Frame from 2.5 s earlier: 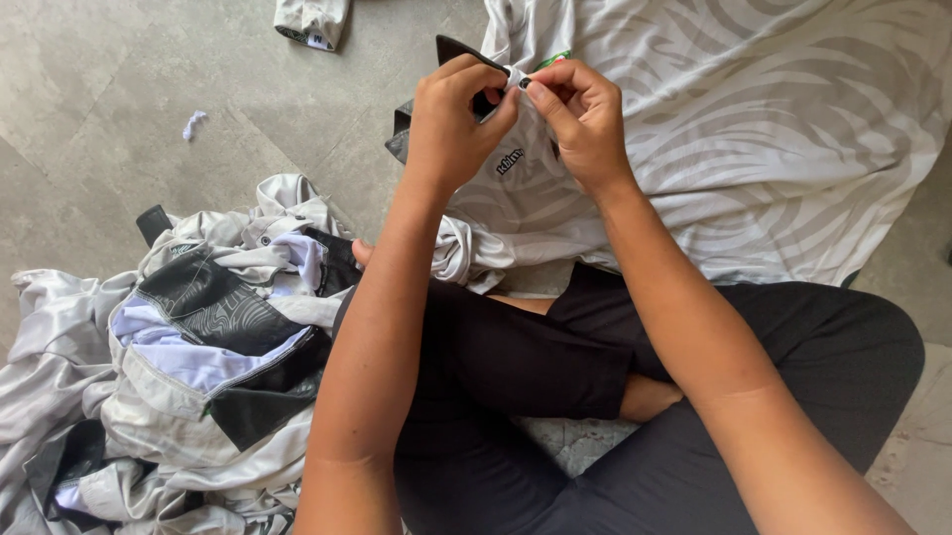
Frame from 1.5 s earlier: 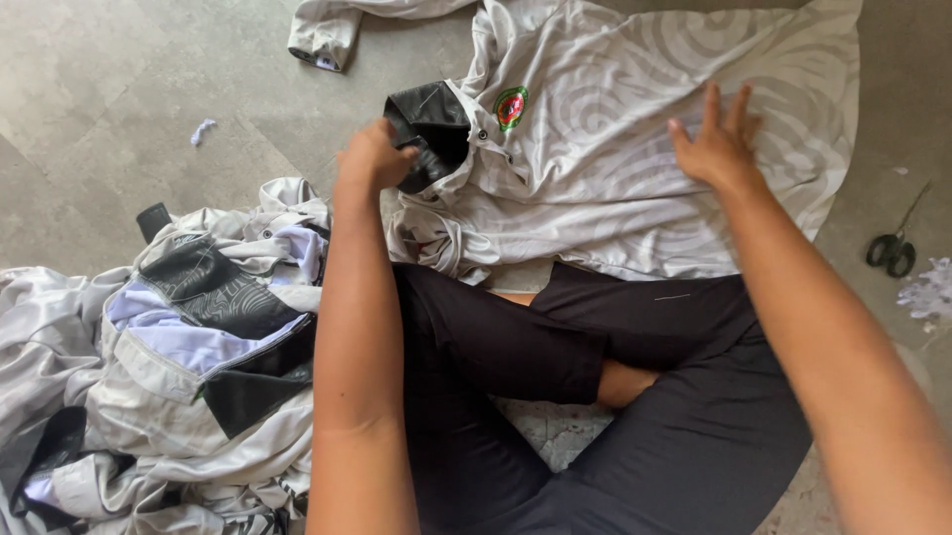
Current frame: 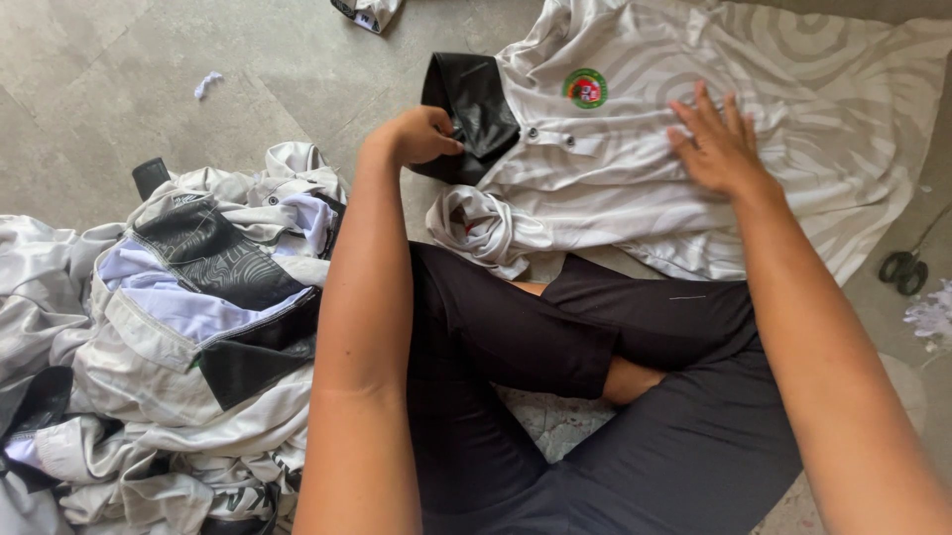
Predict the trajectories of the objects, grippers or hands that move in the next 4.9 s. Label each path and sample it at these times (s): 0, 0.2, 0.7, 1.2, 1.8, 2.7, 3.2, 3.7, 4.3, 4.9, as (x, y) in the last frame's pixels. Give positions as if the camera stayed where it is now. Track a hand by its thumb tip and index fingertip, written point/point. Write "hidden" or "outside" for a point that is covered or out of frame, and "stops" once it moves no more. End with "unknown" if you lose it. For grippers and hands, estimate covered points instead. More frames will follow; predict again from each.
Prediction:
light grey patterned polo shirt with black collar: (699, 141) (727, 148) (730, 153) (713, 142) (711, 142) (705, 141) stops
left hand: (460, 147)/(448, 140) (495, 159)/(483, 161) (492, 111)/(524, 84) (456, 104)/(516, 62) (506, 73)/(515, 78) (477, 104)/(466, 109) (494, 76)/(505, 92) (488, 70)/(483, 83) (517, 108)/(496, 85) (506, 94)/(497, 95)
right hand: (670, 127)/(673, 98) (715, 108)/(715, 114) (517, 149)/(528, 129) (514, 158)/(526, 134) (596, 102)/(586, 106) (568, 94)/(572, 78) (544, 97)/(539, 82) (593, 70)/(583, 62) (579, 72)/(578, 69) (508, 176)/(512, 114)

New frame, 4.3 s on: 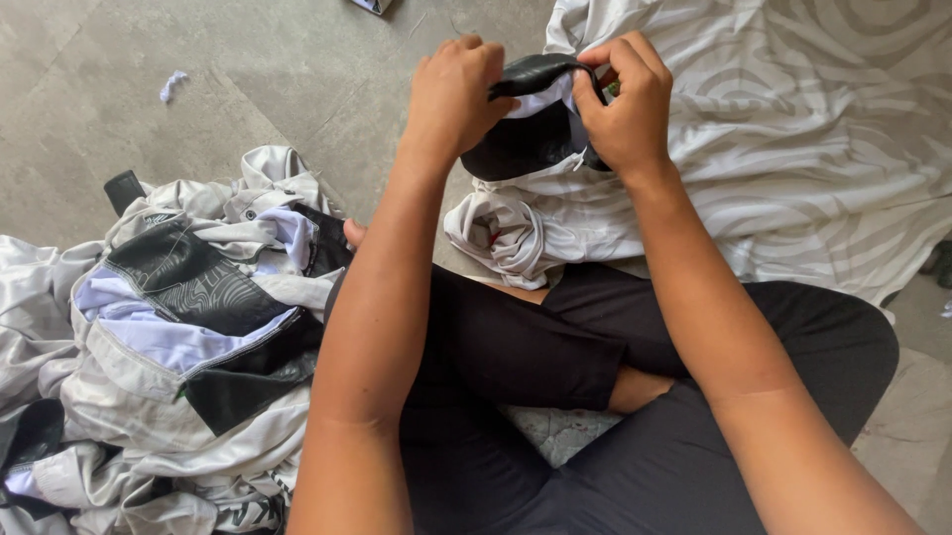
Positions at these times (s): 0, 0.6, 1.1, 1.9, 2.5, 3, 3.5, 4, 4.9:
light grey patterned polo shirt with black collar: (729, 137) (725, 134) (729, 138) (757, 170) (760, 162) (767, 170) (762, 167) (755, 157) (761, 163)
left hand: (515, 105)/(490, 82) (502, 90)/(491, 93) (465, 74)/(454, 77) (485, 142)/(481, 156) (473, 176)/(490, 130) (461, 125)/(461, 114) (428, 159)/(480, 143) (476, 114)/(461, 123) (503, 184)/(514, 164)
right hand: (583, 69)/(582, 66) (507, 180)/(509, 111) (515, 160)/(522, 159) (522, 219)/(544, 217) (568, 188)/(565, 174) (555, 205)/(568, 181) (551, 205)/(554, 203) (555, 203)/(557, 186) (573, 188)/(579, 185)

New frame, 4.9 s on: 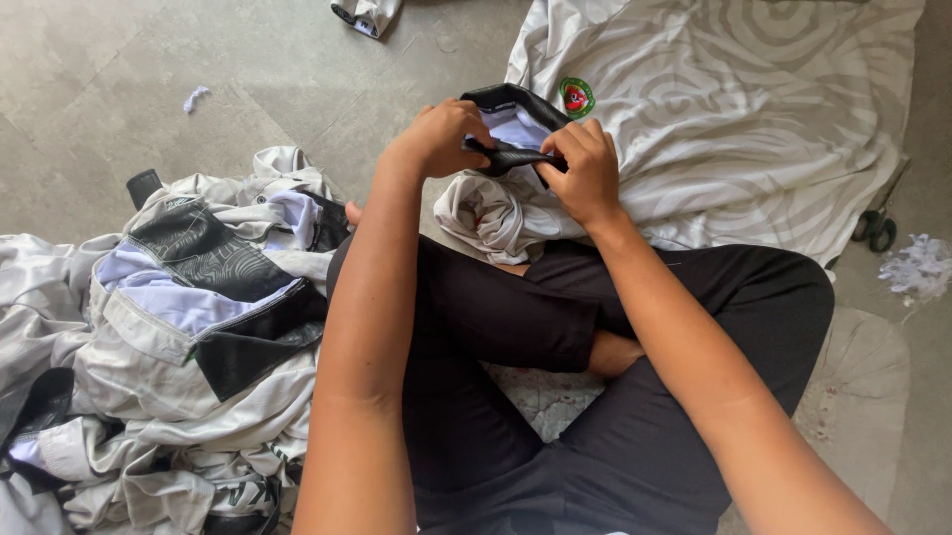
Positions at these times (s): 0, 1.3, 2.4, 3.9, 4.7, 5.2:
light grey patterned polo shirt with black collar: (693, 126) (672, 122) (661, 127) stops
left hand: (484, 164)/(492, 148) (488, 86)/(476, 94) (460, 71)/(462, 75) (481, 126)/(473, 127) (470, 113)/(470, 108) (456, 83)/(453, 82)
right hand: (543, 159)/(547, 155) (521, 158)/(519, 127) (500, 177)/(495, 138) (495, 178)/(486, 130) (493, 182)/(484, 139) (474, 165)/(472, 110)

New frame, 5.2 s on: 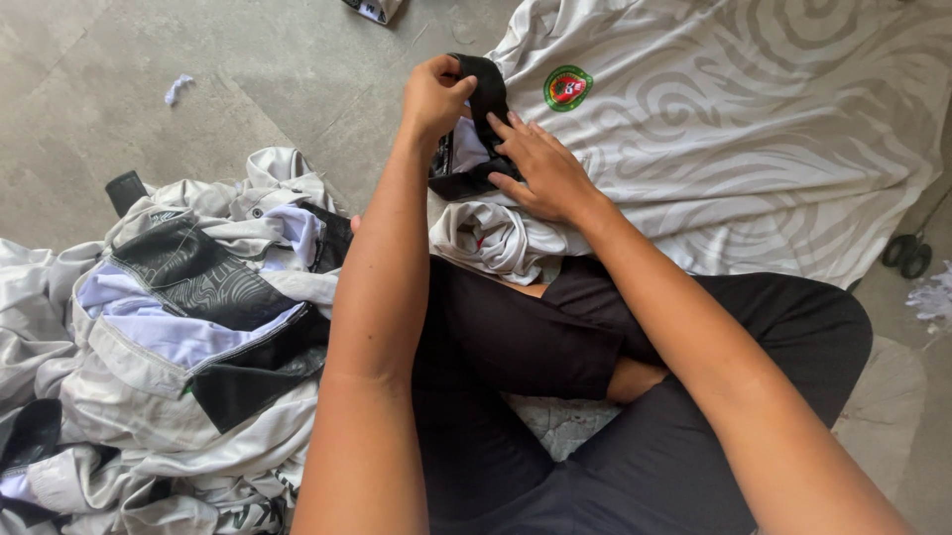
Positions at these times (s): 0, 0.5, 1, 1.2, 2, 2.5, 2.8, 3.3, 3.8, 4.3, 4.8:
light grey patterned polo shirt with black collar: (690, 138) (690, 137) (686, 142) (684, 143) (689, 137) (689, 137) (683, 135) (713, 118) (702, 113) (702, 118) (698, 120)
left hand: (472, 79)/(469, 78) (496, 127)/(486, 110) (558, 250)/(546, 222) (557, 253)/(545, 229) (446, 150)/(447, 100) (414, 148)/(409, 111) (441, 173)/(437, 132) (467, 130)/(459, 108) (465, 93)/(468, 81) (495, 84)/(506, 80) (458, 77)/(473, 69)
right hand: (491, 177)/(491, 116) (511, 173)/(502, 147) (704, 210)/(704, 167) (724, 216)/(736, 166) (713, 216)/(720, 165) (735, 175)/(770, 140) (701, 192)/(761, 141) (751, 121)/(808, 97) (522, 161)/(526, 133) (526, 162)/(527, 142) (523, 162)/(525, 149)

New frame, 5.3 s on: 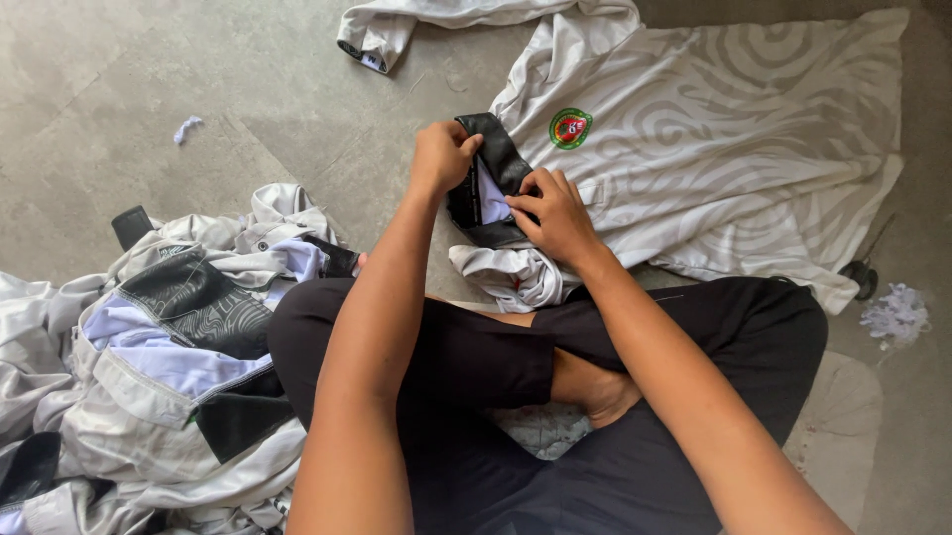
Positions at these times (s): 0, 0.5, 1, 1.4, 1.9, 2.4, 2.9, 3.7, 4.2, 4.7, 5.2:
light grey patterned polo shirt with black collar: (669, 166) (666, 167) (668, 169) (667, 166) (661, 160) (661, 156) (662, 155) (662, 158) (660, 155) (656, 155) (651, 155)
left hand: (477, 136)/(468, 148) (477, 138)/(474, 118) (493, 160)/(469, 136) (490, 148)/(492, 145) (499, 172)/(473, 117) (490, 165)/(456, 96) (468, 121)/(448, 112) (467, 123)/(463, 130) (463, 107)/(457, 119) (453, 96)/(441, 108) (452, 100)/(406, 72)
right hand: (511, 210)/(509, 205) (508, 215)/(504, 189) (507, 197)/(506, 184) (512, 117)/(504, 115) (494, 110)/(486, 74) (494, 203)/(489, 155) (491, 178)/(487, 163) (520, 165)/(515, 153) (498, 185)/(481, 165) (484, 195)/(472, 172) (483, 199)/(468, 174)

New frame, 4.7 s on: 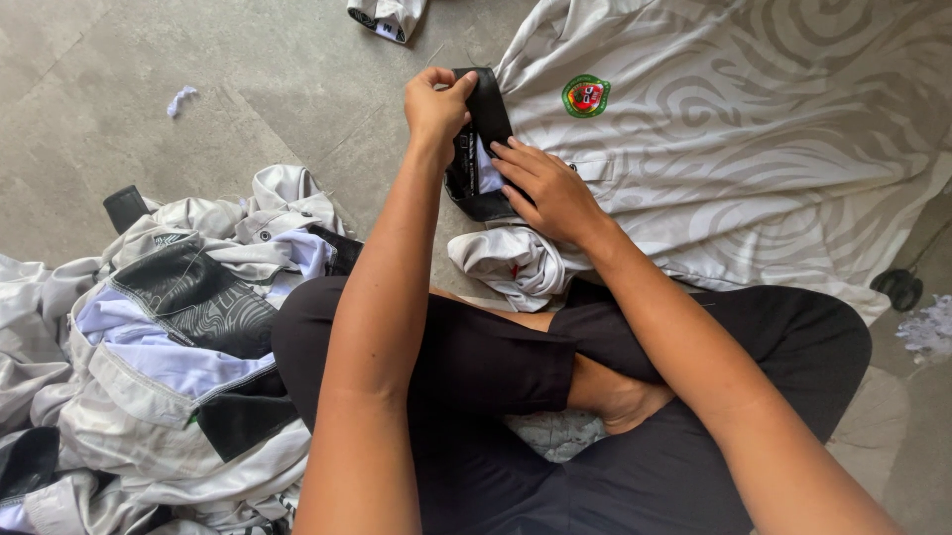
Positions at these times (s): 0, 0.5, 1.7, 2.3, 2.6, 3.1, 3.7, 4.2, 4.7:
light grey patterned polo shirt with black collar: (696, 149) (691, 149) (690, 148) (687, 147) (687, 149) (685, 148) (686, 149) (683, 148) (672, 147)
left hand: (473, 72)/(459, 86) (472, 78)/(421, 44) (478, 96)/(445, 63) (484, 88)/(429, 55) (475, 109)/(429, 48) (499, 130)/(475, 145) (485, 105)/(457, 119) (477, 74)/(466, 97) (437, 68)/(428, 85)
right hand: (503, 188)/(491, 161) (502, 192)/(487, 163) (541, 136)/(547, 94) (538, 140)/(556, 89) (514, 166)/(515, 150) (521, 157)/(512, 153) (517, 184)/(492, 153) (514, 187)/(488, 158) (501, 187)/(477, 161)

